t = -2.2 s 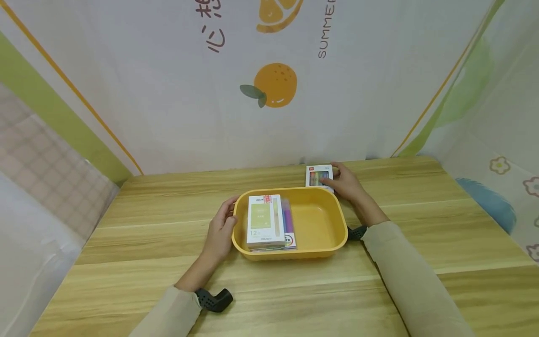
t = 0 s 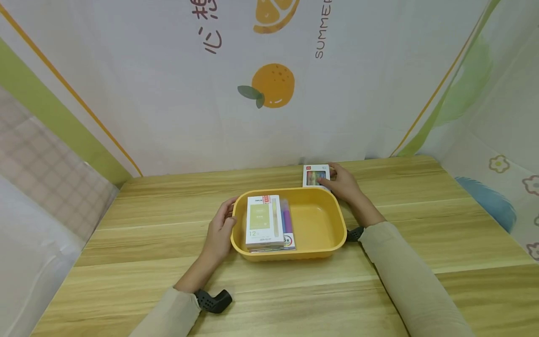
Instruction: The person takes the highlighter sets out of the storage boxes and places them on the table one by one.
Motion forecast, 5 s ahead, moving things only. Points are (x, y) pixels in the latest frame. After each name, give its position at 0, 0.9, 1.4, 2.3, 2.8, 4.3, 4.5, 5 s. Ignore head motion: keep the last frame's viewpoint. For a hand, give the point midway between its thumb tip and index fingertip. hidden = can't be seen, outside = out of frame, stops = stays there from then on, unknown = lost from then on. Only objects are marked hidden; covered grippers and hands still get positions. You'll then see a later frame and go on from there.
right hand: (320, 171) (319, 174) (319, 175) (320, 176) (318, 172) (280, 198) (278, 199) (277, 202)

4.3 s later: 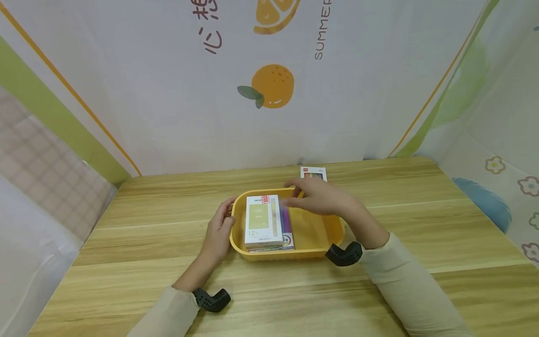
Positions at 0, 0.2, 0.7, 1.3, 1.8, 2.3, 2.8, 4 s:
right hand: (279, 197) (277, 199) (276, 202) (274, 210) (273, 209) (272, 210) stops

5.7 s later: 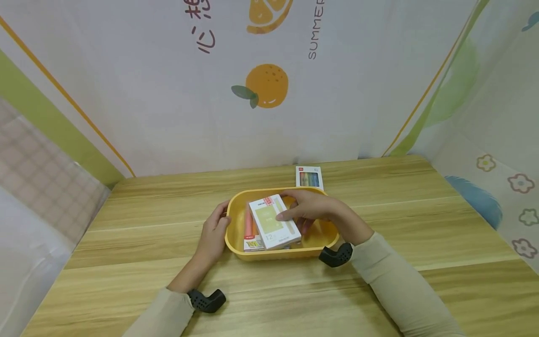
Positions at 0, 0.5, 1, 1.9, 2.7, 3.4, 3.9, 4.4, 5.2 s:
white highlighter box with yellow-green label: (275, 220) (274, 220) (274, 218) (275, 216) (274, 216) (274, 216) (277, 213) (282, 207) (283, 201)
right hand: (271, 210) (273, 208) (273, 203) (272, 197) (273, 198) (272, 197) (274, 194) (280, 189) (282, 183)

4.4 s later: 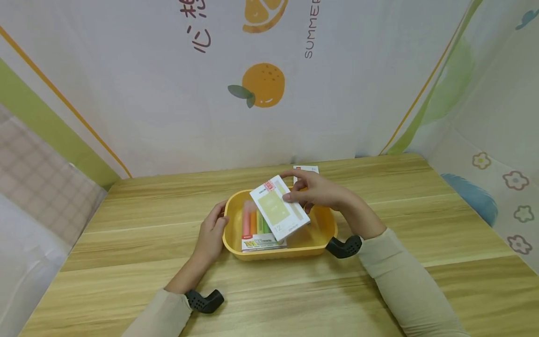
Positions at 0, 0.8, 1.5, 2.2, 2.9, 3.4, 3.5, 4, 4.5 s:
white highlighter box with yellow-green label: (280, 207) (280, 201) (299, 195) (312, 186) (319, 174) (329, 167) (329, 168) (335, 166) (340, 164)
right hand: (277, 188) (279, 182) (299, 176) (314, 168) (324, 157) (335, 152) (335, 152) (342, 150) (346, 148)

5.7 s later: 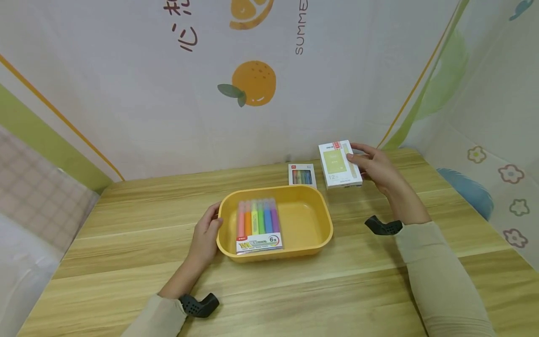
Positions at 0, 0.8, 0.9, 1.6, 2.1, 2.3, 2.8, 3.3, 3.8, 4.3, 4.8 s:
white highlighter box with yellow-green label: (340, 163) (337, 170) (337, 170) (336, 173) (336, 176) stops
right hand: (346, 149) (343, 156) (343, 157) (342, 160) (340, 163) (340, 165) (338, 167) stops

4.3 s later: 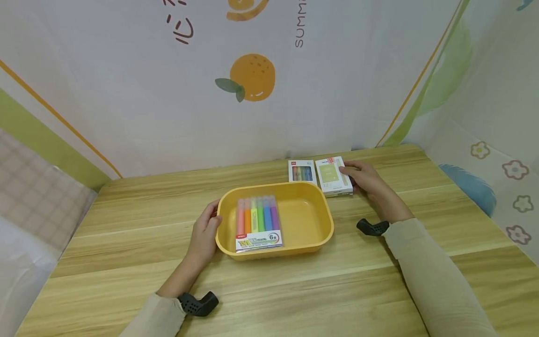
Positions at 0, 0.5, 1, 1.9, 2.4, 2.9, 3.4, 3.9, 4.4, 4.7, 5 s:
right hand: (338, 164) (338, 167) (337, 166) (334, 168) (335, 169) (334, 170) (335, 170) (335, 169) (334, 166) (331, 165) (319, 163)

